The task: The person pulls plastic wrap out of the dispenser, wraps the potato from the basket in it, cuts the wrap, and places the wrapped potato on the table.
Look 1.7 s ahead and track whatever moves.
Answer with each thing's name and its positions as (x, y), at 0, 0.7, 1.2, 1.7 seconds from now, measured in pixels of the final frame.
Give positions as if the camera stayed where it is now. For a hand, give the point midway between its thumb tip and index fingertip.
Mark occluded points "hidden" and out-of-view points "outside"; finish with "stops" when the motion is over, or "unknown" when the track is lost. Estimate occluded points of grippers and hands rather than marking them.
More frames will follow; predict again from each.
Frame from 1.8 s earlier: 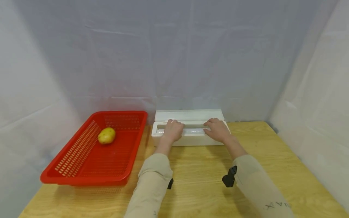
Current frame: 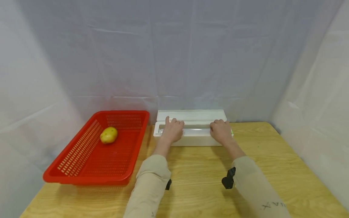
right hand: (206, 128) (211, 128) (215, 127) (214, 122)

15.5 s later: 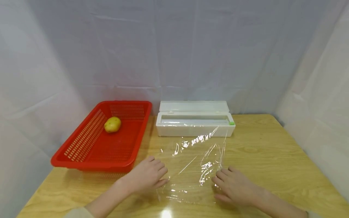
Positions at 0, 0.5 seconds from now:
left hand: (161, 175) (154, 150)
right hand: (208, 186) (204, 175)

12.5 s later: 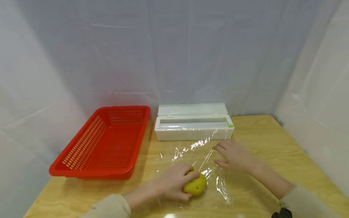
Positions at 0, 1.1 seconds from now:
right hand: (208, 153) (194, 183)

